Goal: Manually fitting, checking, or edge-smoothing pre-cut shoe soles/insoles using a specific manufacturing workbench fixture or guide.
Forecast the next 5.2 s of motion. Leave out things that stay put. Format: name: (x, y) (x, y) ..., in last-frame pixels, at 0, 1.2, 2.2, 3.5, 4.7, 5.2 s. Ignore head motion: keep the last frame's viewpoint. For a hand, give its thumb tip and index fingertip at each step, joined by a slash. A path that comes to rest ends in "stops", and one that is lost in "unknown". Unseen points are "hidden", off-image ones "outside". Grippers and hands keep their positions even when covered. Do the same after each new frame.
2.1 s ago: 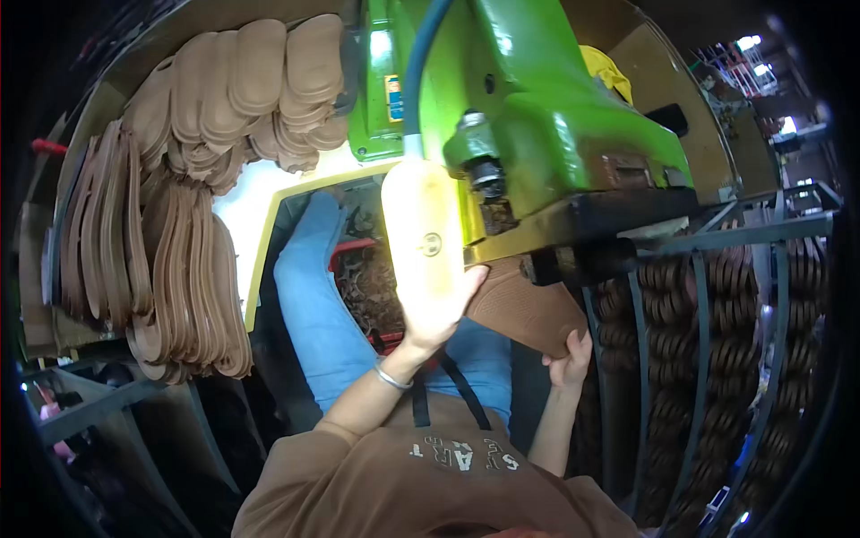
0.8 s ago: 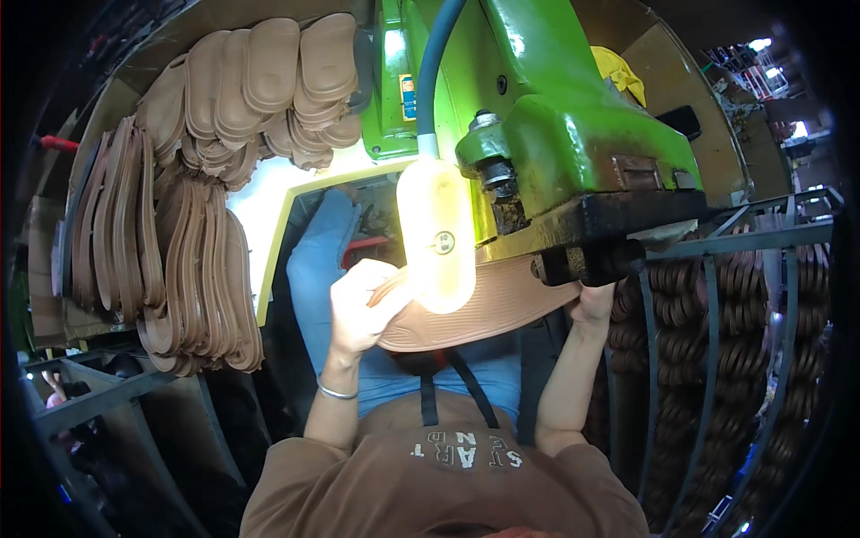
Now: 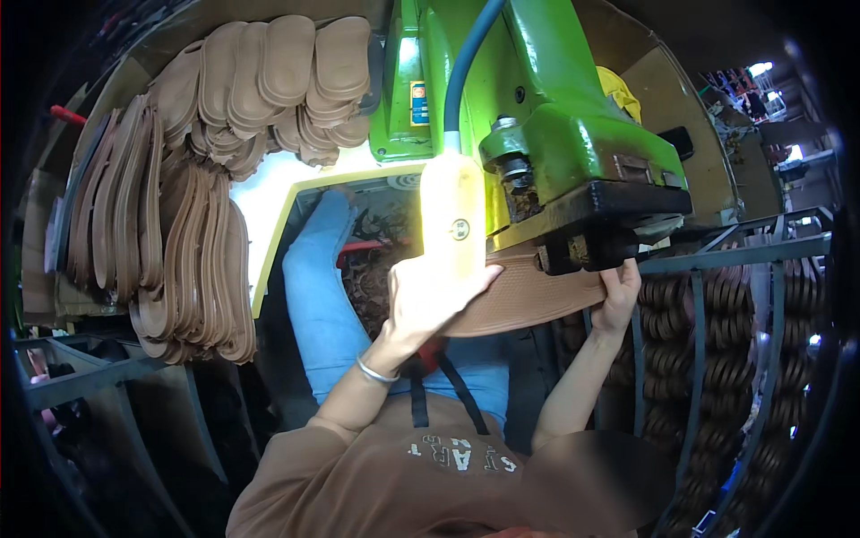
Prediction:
brown shoe soles: (511, 296) (458, 313) (435, 295) (532, 86) hidden hidden
brown shoe soles: (341, 58) (341, 58) (341, 58) (262, 84) (434, 338) (484, 324)
left hand: (494, 270)/(473, 258) (480, 282)/(471, 268) (357, 293)/(353, 261) (392, 206)/(396, 220) (401, 361)/(405, 333) (497, 279)/(491, 271)
right hand: (604, 258)/(606, 244) (478, 298)/(493, 273) (538, 254)/(544, 237) (497, 265)/(506, 250) (495, 317)/(489, 303) (451, 378)/(452, 354)

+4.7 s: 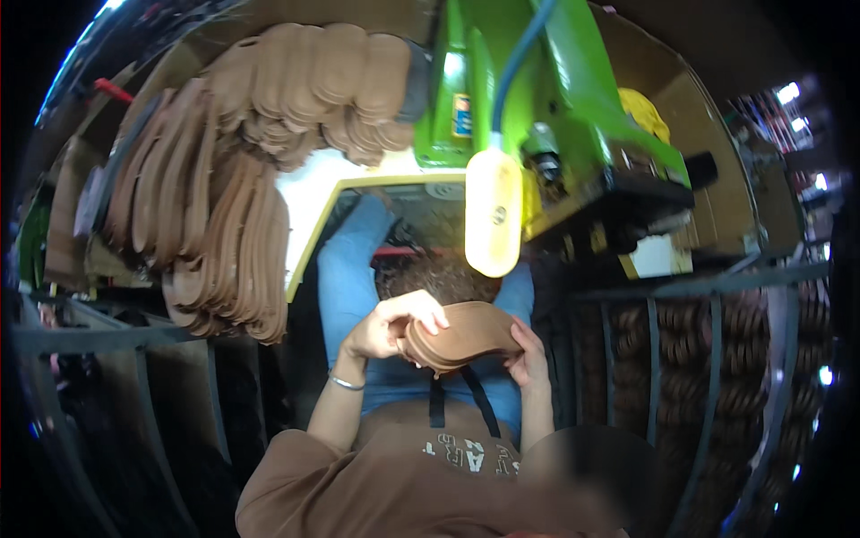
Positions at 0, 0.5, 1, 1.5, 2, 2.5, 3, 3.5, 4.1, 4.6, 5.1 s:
brown shoe soles: (460, 334) (514, 320) (552, 299) (467, 285) (456, 312) (511, 316) (533, 291) (434, 287) (483, 292) (467, 308) (527, 317)
left hand: (426, 355)/(432, 329) (522, 286)/(517, 279) (496, 296)/(494, 279) (393, 295)/(391, 277) (462, 320)/(462, 290) (484, 297)/(483, 284) (475, 286)/(473, 266) (346, 296)/(341, 285) (479, 299)/(473, 273) (453, 333)/(437, 306) (494, 305)/(490, 285)
right hand: (517, 329)/(512, 316) (469, 383)/(472, 361) (597, 335)/(607, 321) (556, 295)/(567, 265) (498, 270)/(504, 252) (523, 389)/(531, 375) (616, 270)/(626, 252) (498, 280)/(511, 257) (564, 273)/(563, 273) (498, 271)/(502, 277) (519, 382)/(521, 363)

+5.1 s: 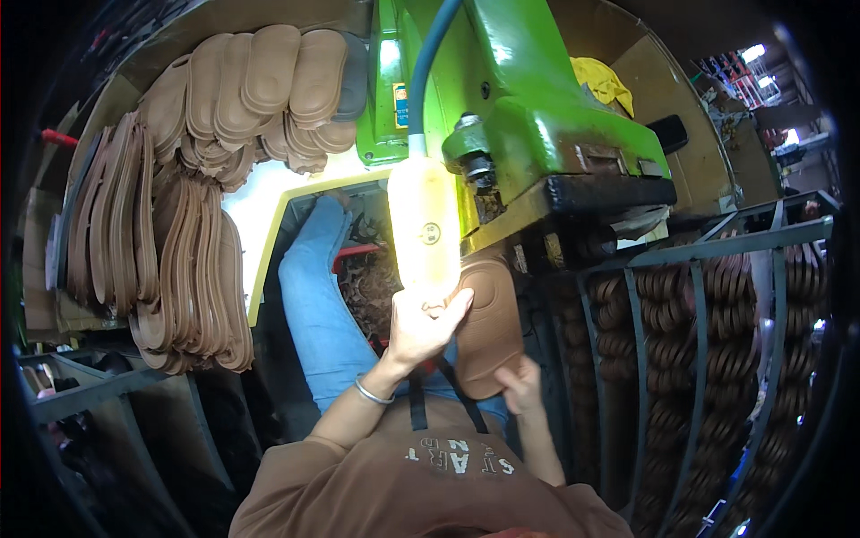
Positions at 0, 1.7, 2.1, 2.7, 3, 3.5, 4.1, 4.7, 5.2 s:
brown shoe soles: (486, 323) (490, 272) (584, 121) hidden hidden hidden hidden hidden hidden
brown shoe soles: (317, 74) (317, 74) (317, 74) (302, 80) (340, 295) (473, 320) (525, 300) (433, 296) (405, 322)
left hand: (458, 300)/(450, 280) (427, 288)/(428, 262) (352, 230)/(345, 201) (301, 133)/(296, 105) (292, 337)/(282, 331) (490, 290)/(484, 275) (479, 291)/(475, 275) (370, 298)/(365, 271) (343, 356)/(337, 342)
right hand: (497, 371)/(497, 351) (518, 300)/(516, 277) (585, 141)/(583, 133) (526, 234)/(537, 221) (466, 265)/(425, 271) (460, 373)/(459, 355) (591, 301)/(594, 285) (543, 257)/(544, 234) (462, 280)/(468, 242)

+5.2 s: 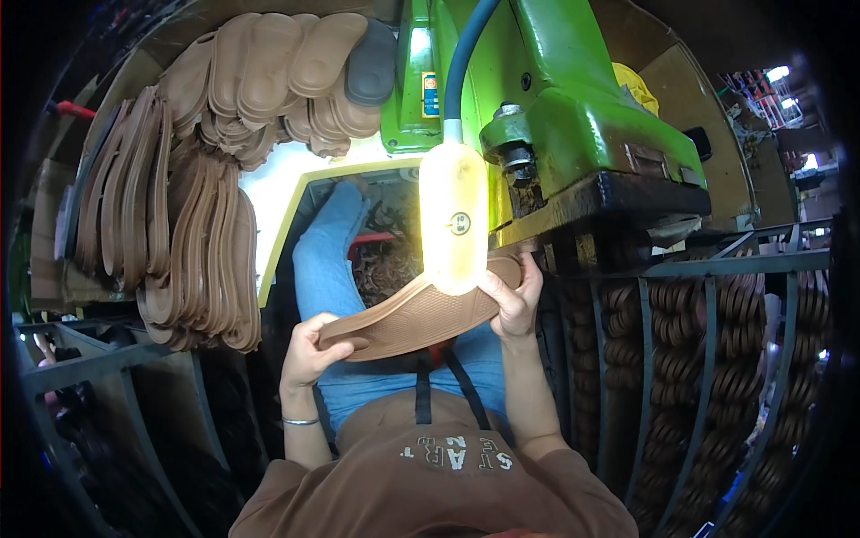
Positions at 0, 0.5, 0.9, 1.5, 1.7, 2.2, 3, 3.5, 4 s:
brown shoe soles: (419, 315) (431, 298) (418, 308) (460, 320) (481, 322) (521, 313) (519, 297) (424, 303) (460, 321)
left hand: (353, 345)/(347, 330) (374, 288)/(362, 264) (389, 322)/(366, 300) (473, 282)/(465, 263) (484, 281)/(476, 269) (463, 298)/(460, 274) (466, 280)/(462, 265) (343, 282)/(340, 270) (443, 368)/(441, 346)
right hand: (481, 277)/(489, 238) (524, 268)/(548, 243) (477, 273)/(498, 232) (480, 280)/(493, 256) (441, 381)/(448, 349) (589, 336)/(593, 322) (599, 296)/(593, 288) (519, 274)/(522, 242) (463, 277)/(484, 244)

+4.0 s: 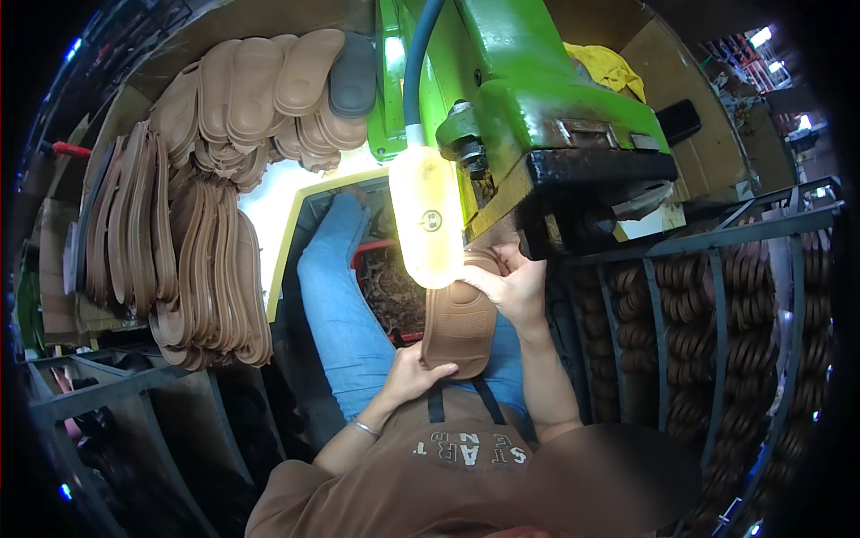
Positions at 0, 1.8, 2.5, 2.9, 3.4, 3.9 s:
brown shoe soles: (460, 316) (450, 288) (459, 285) (519, 294) (451, 280) (377, 317)
left hand: (452, 366)/(448, 344) (350, 278)/(357, 260) (428, 263)/(420, 240) (494, 313)/(484, 296) (384, 274)/(376, 262) (319, 358)/(306, 344)
right hand: (457, 273)/(474, 239) (547, 295)/(530, 274) (521, 320)/(511, 303) (563, 265)/(569, 251) (548, 253)/(551, 239) (438, 277)/(443, 259)

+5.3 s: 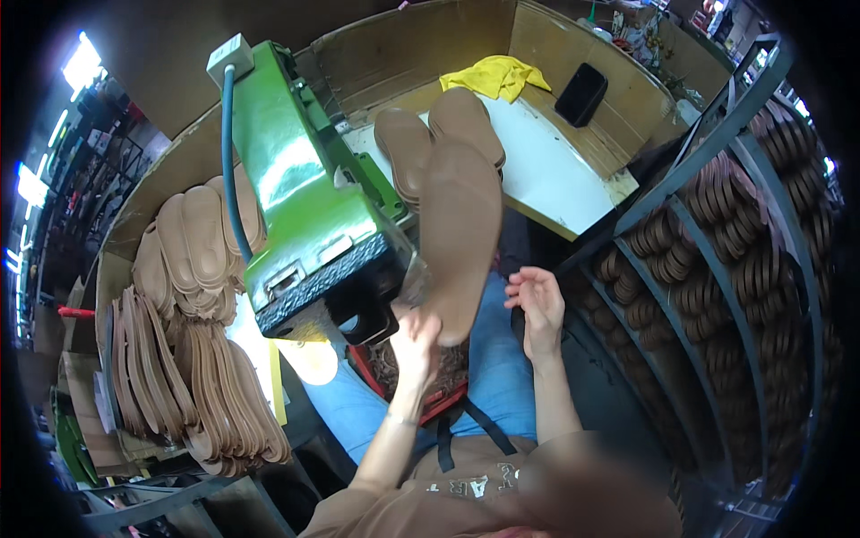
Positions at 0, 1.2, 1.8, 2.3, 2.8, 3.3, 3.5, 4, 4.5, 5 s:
brown shoe soles: (458, 235) hidden (457, 121) (457, 121) (457, 121) hidden hidden hidden hidden hidden
dark grey shoe sole: hidden (254, 235) (442, 343) (406, 149) hidden hidden hidden hidden hidden hidden
brown shoe soles: (243, 208) (243, 208) (243, 208) (234, 247) (410, 381) (445, 380) (471, 366) (486, 335) (420, 351) (390, 389)
left hand: (436, 319)/(428, 302) (275, 254)/(261, 252) (318, 344)/(310, 334) (217, 294)/(210, 285) (367, 365)/(356, 353) (419, 343)/(419, 331) (417, 350)/(412, 337) (425, 344)/(417, 334) (359, 373)/(348, 353) (357, 430)/(358, 418)
right hand: (526, 282)/(524, 272) (404, 365)/(400, 375) (450, 371)/(451, 348) (427, 166)/(437, 154) (450, 414)/(434, 376) (465, 432)/(458, 410) (516, 398)/(516, 367) (557, 315)/(563, 295) (496, 297)/(501, 274) (422, 337)/(418, 304)

